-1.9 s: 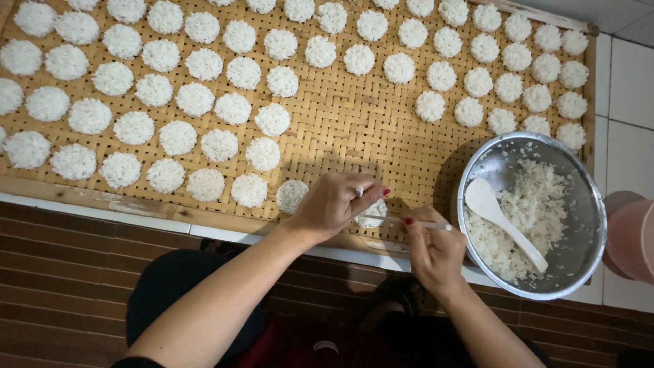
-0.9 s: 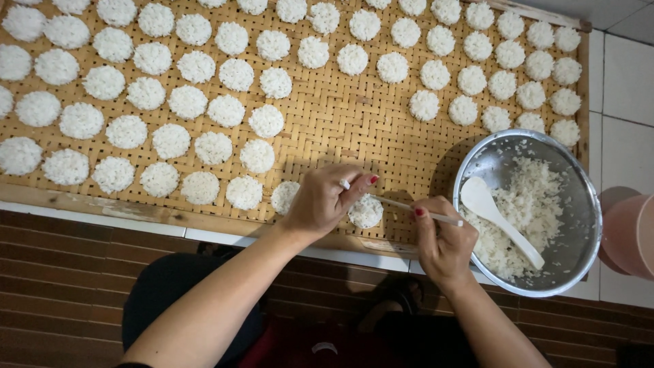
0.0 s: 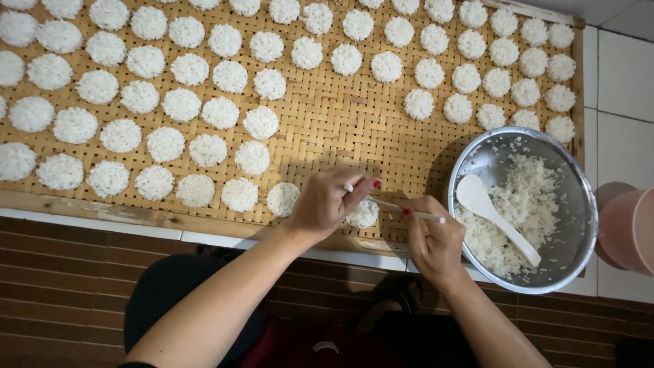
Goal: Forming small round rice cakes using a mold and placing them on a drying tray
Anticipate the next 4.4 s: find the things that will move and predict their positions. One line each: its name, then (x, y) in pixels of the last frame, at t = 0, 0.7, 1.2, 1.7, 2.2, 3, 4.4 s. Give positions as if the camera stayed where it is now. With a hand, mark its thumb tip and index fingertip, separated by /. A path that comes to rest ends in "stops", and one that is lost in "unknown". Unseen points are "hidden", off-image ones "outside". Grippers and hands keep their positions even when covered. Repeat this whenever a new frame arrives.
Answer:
white chopstick: (405, 210) (408, 212) (397, 213) (395, 210) (412, 210) (401, 207) (422, 205)
right hand: (409, 206)/(399, 212) (416, 205)/(403, 210) (404, 206)/(394, 214) (404, 201)/(390, 208) (425, 199)/(410, 209) (416, 199)/(400, 205) (432, 196)/(421, 203)

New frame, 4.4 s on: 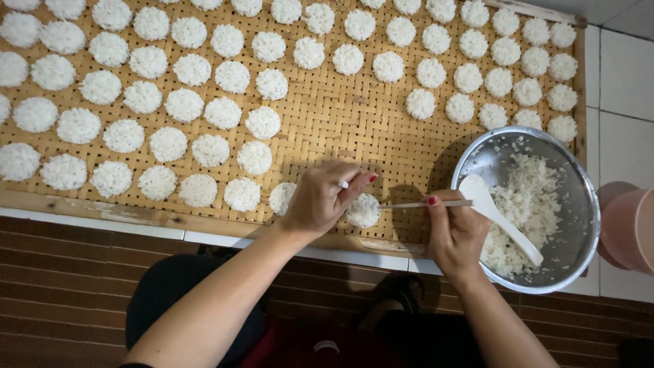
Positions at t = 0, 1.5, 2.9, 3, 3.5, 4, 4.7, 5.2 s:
white chopstick: (425, 204) (403, 202) outside outside outside outside stops
white chopstick: (343, 185) (338, 182) outside outside outside outside stops
small ring mold: hidden hidden (344, 198) (344, 198) (344, 198) (331, 198) (326, 194) (319, 195)
left hand: (370, 174)/(360, 188) (366, 171)/(353, 186) (390, 205)/(386, 176) (367, 184)/(368, 156) (330, 210)/(347, 155) (341, 202)/(350, 162) (290, 174)/(310, 125) (296, 175)/(311, 132)
right hand: (435, 195)/(424, 203) (411, 196)/(401, 204) outside outside outside (641, 184)/outside (326, 208)/(321, 166) (320, 207)/(335, 166)

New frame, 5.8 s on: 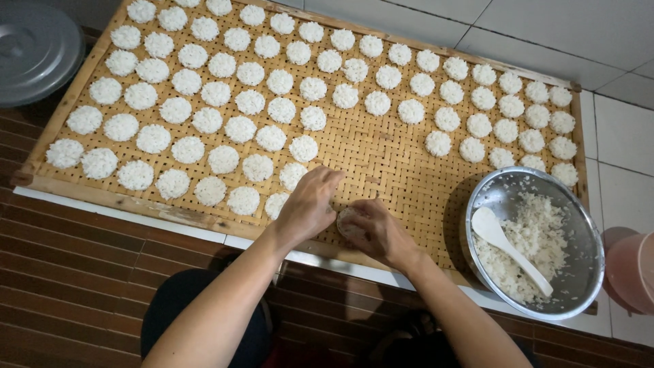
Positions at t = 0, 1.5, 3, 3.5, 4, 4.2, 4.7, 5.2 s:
small ring mold: (350, 223) outside hidden hidden hidden hidden hidden hidden
small ring mold: (391, 235) (391, 235) (379, 230) (382, 230) (382, 228) (382, 229) (395, 229) (385, 222)
left hand: (328, 203)/(346, 174) (337, 209)/(347, 184) (349, 203)/(367, 193) (348, 206)/(366, 189) (350, 207)/(364, 190) (351, 208)/(364, 192) (350, 209)/(365, 194) (362, 216)/(378, 206)
right hand: (350, 235)/(346, 223) (643, 239)/outside (372, 246)/(378, 219) (376, 244)/(391, 243) (378, 244)/(386, 242) (380, 243)/(389, 231) (392, 242)/(394, 225) (390, 240)/(386, 235)

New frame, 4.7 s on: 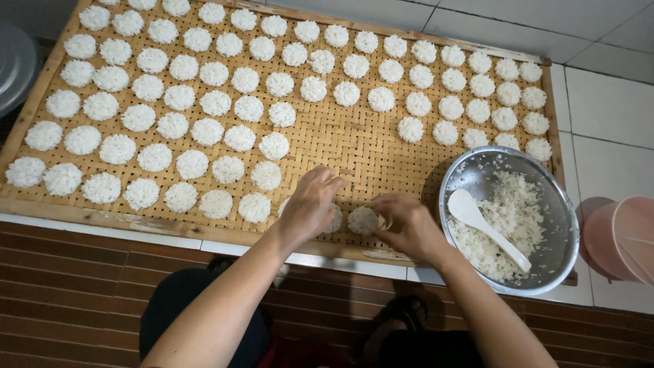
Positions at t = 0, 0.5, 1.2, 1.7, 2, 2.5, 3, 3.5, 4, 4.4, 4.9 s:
small ring mold: (374, 218) (363, 212) (369, 208) (374, 205) (380, 203) (382, 207) (387, 202) (394, 203) (394, 203) (380, 206) (389, 211)
left hand: (328, 201)/(342, 186) (340, 208)/(355, 196) (358, 229)/(361, 224) (349, 235)/(356, 227) (357, 231)/(359, 223) (363, 218)/(364, 217) (361, 213)/(361, 216) (363, 211)/(368, 208) (351, 201)/(372, 204) (346, 198)/(365, 199) (346, 196)/(364, 197)
right hand: (372, 231)/(373, 214) (371, 229)/(366, 224) (367, 227)/(370, 223) (370, 224)/(372, 220) (371, 222)/(375, 220) (373, 220)/(375, 221) (380, 214)/(378, 214) (385, 216)/(384, 209) (382, 218)/(380, 207) (373, 224)/(374, 212) (377, 226)/(383, 209)

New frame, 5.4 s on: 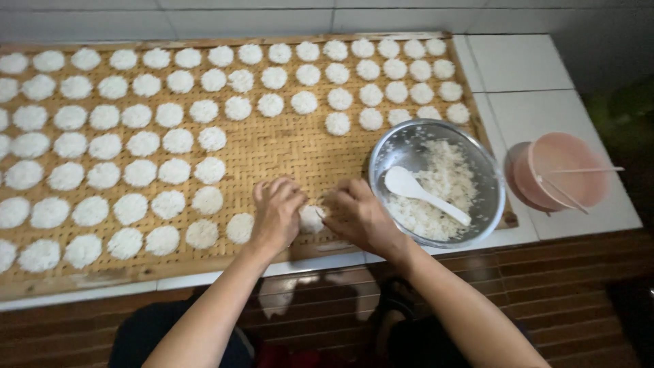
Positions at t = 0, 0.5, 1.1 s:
small ring mold: (327, 208) (546, 196) hidden
left hand: (295, 205)/(306, 201) (390, 242)/(384, 229) (512, 210)/(514, 210)
right hand: (326, 220)/(326, 203) (531, 199)/(540, 201) (492, 229)/(492, 229)

